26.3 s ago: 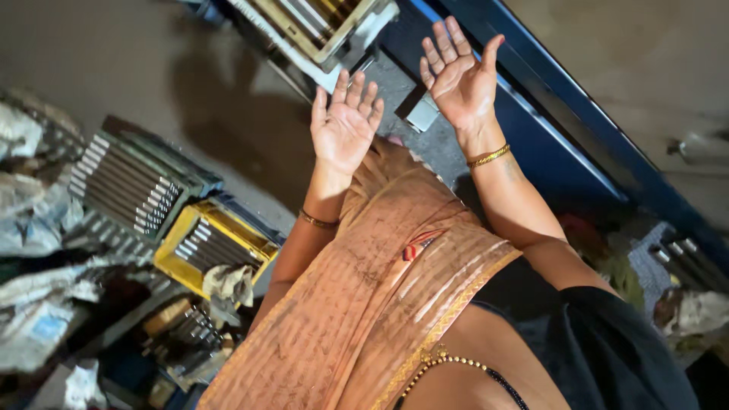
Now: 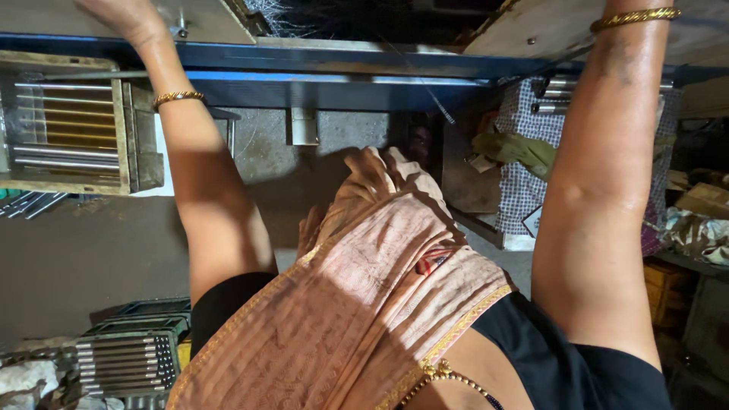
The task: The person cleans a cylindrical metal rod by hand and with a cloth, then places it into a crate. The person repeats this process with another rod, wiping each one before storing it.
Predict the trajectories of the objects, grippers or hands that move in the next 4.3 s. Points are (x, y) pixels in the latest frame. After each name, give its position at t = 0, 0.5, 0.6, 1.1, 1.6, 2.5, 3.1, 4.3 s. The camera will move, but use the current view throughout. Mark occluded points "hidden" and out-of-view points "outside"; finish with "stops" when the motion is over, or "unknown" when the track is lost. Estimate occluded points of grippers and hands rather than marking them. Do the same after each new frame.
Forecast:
cylindrical metal rod: hidden hidden hidden hidden hidden outside outside (563, 217)
beige sliding machine door: hidden hidden hidden outside outside outside outside (176, 13)

